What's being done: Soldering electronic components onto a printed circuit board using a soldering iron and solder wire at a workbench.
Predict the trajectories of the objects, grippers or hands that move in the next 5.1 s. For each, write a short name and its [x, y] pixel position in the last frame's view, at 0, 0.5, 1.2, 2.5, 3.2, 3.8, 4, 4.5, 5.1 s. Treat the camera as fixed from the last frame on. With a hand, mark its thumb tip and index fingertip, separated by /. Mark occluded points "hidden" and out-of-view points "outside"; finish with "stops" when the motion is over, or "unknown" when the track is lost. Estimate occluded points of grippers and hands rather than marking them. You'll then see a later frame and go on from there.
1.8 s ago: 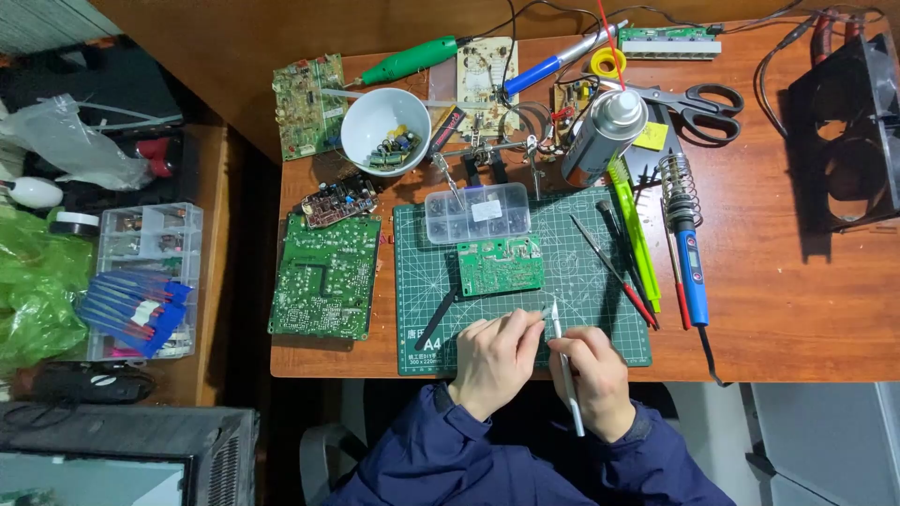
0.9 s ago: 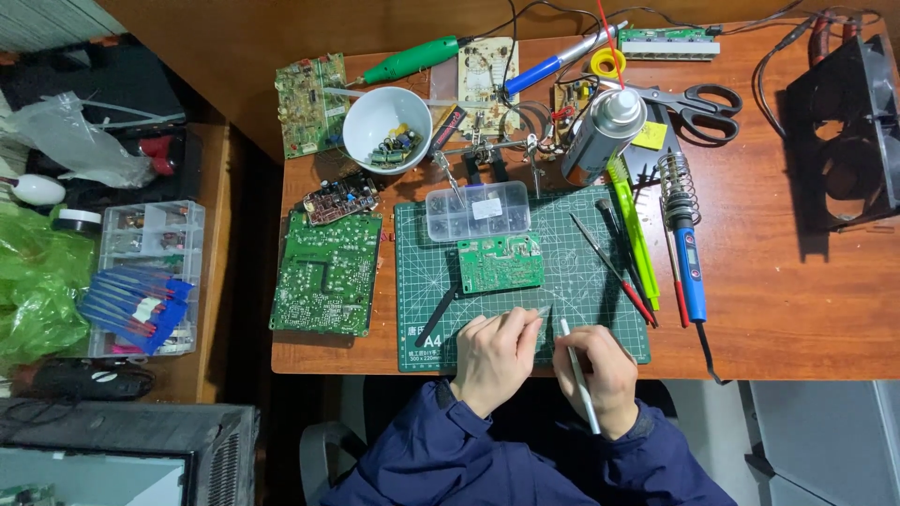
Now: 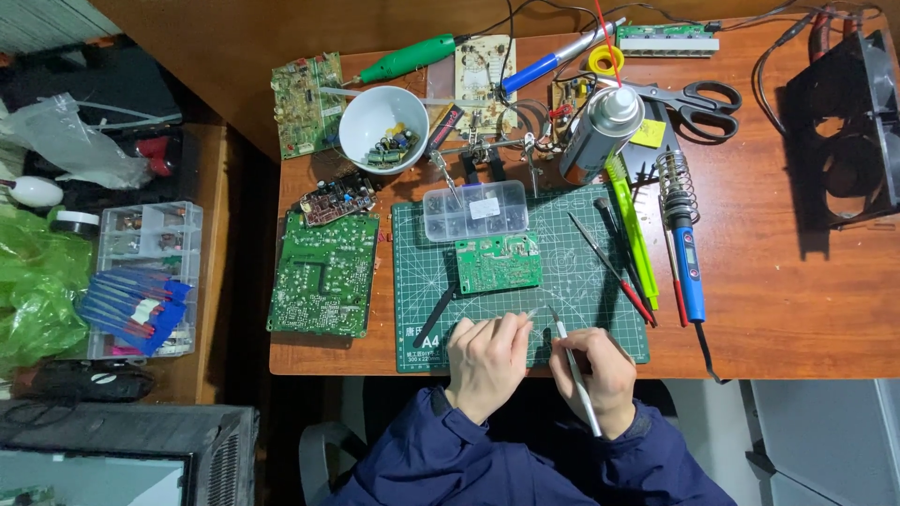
silver craft knife: [575, 372] [576, 379] [561, 383] [563, 384] [552, 382] stops
left hand: [528, 319]/[519, 331] [519, 320]/[508, 329] [515, 322]/[503, 340] stops
right hand: [554, 342]/[565, 345] [553, 340]/[567, 358] [539, 347]/[555, 361] [539, 347]/[553, 366] [530, 350]/[544, 361] stops

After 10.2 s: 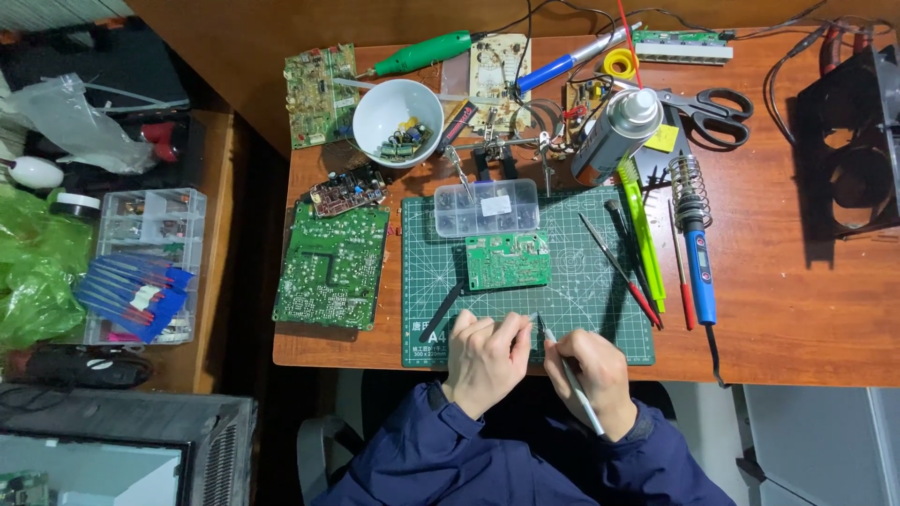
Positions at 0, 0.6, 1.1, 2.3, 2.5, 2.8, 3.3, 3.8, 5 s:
silver craft knife: [571, 378] [577, 396] [612, 374] [641, 373] [646, 356] [635, 346] [611, 326] [616, 292] [598, 250]
thin gray strip: [530, 318] [530, 318] [532, 315] [523, 315] [524, 311] [471, 321] [434, 280] hidden [389, 275]
left hand: [528, 320]/[521, 333] [529, 323]/[524, 330] [531, 321]/[524, 327] [524, 322]/[519, 326] [524, 320]/[521, 317] [480, 319]/[468, 315] [432, 290]/[430, 281] [479, 292]/[464, 259] [493, 295]/[487, 248]
right hand: [550, 342]/[568, 366] [553, 348]/[570, 374] [588, 331]/[598, 354] [606, 334]/[619, 338] [611, 326]/[620, 328] [607, 321]/[606, 312] [602, 326]/[612, 306] [605, 327]/[614, 305] [611, 320]/[628, 299]

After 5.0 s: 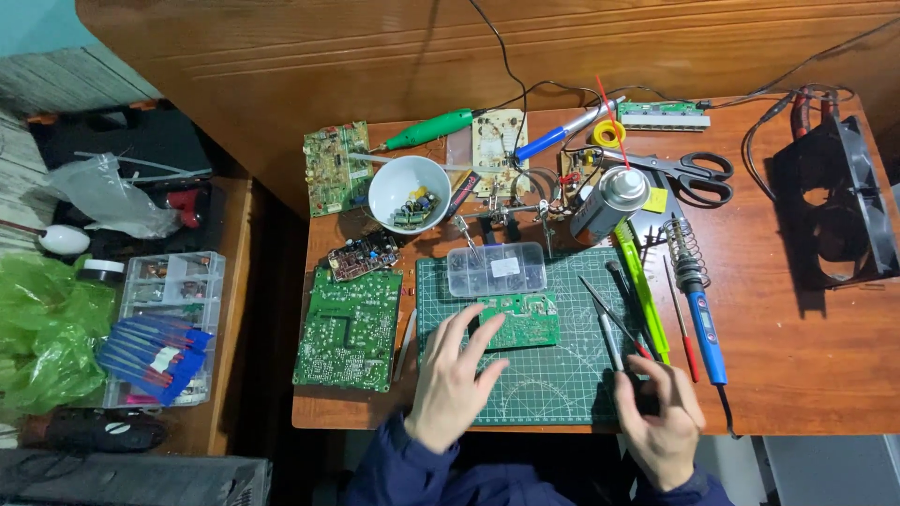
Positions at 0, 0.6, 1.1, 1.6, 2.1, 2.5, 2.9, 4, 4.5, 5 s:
black tweezers: hidden [466, 359] [463, 361] [471, 333] [476, 316] [465, 313] [468, 317] [578, 317] [580, 319] [483, 332]
blue soldering iron: [700, 315] [702, 317] [700, 320] [702, 411] [637, 373] [654, 396] [665, 381] [682, 395] [680, 390] [659, 389]
left hand: [505, 358]/[498, 315] [469, 364]/[471, 354] [453, 378]/[456, 365] [455, 356]/[461, 335] [464, 336]/[472, 321] [466, 336]/[463, 314] [458, 336]/[460, 341] [547, 330]/[565, 321] [544, 337]/[572, 324] [465, 350]/[471, 333]
right hand: [620, 379]/[634, 358] [662, 347]/[725, 312] [693, 327]/[709, 286] [704, 420]/[699, 401] [641, 379]/[613, 343] [654, 375]/[640, 367] [672, 375]/[658, 346] [710, 414]/[679, 361] [706, 405]/[671, 358] [692, 408]/[649, 350]

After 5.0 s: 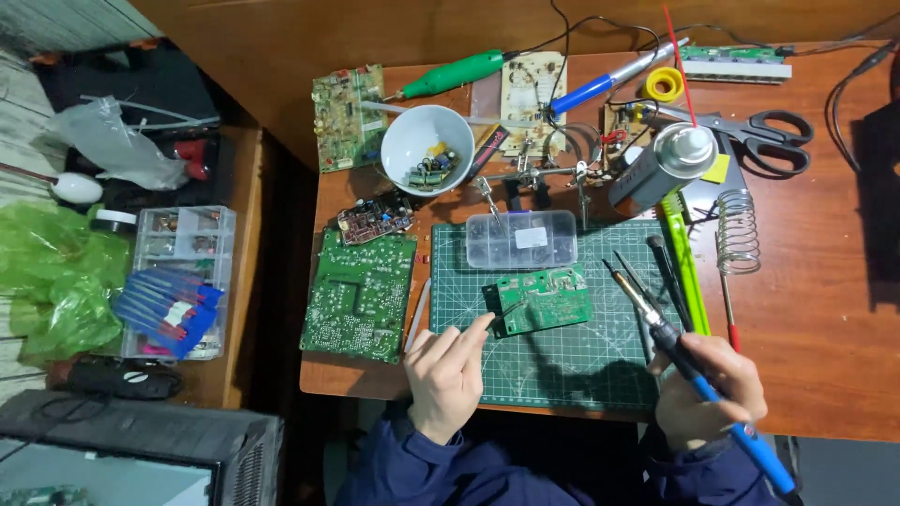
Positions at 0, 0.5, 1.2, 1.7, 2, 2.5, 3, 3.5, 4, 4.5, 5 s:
black tweezers: [502, 316] [487, 339] [484, 340] [482, 339] [480, 339] [481, 336] [483, 333] [475, 343] [495, 335] [493, 335] [488, 334]
blue soldering iron: [703, 388] [641, 395] [630, 387] [616, 389] [620, 389] [625, 391] [628, 392] [629, 395] [627, 393] [620, 390] [613, 387]
left hand: [481, 331]/[488, 313] [475, 346]/[482, 330] [470, 357]/[475, 340] [477, 360]/[474, 341] [469, 362]/[471, 342] [478, 347]/[479, 327] [475, 351]/[478, 334] [465, 360]/[468, 348] [487, 351]/[492, 340] [486, 352]/[490, 334] [478, 352]/[481, 334]
right hand: [742, 414]/[692, 340] [606, 372]/[627, 359] [598, 355]/[615, 366] [585, 362]/[601, 373] [591, 358]/[607, 373] [600, 359]/[615, 373] [606, 359]/[619, 375] [605, 362]/[618, 374] [604, 361]/[618, 374] [594, 358]/[608, 373] [584, 354]/[600, 373]

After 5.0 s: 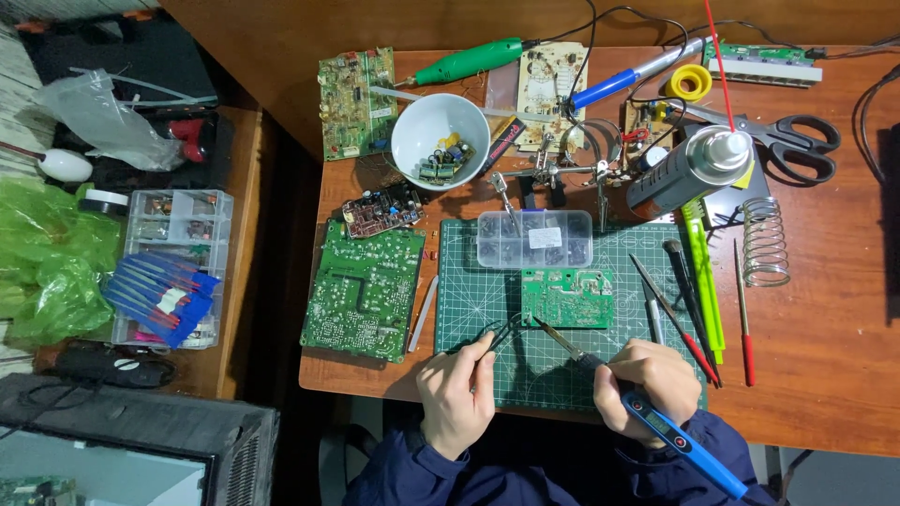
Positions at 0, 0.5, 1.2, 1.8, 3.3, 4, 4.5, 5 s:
blue soldering iron: [630, 398] [650, 397] [645, 392] [632, 394] [628, 391] stops
right hand: [601, 363]/[616, 382] [620, 375]/[619, 366] [619, 361]/[636, 375] [603, 365]/[618, 377] [601, 358]/[615, 372] stops

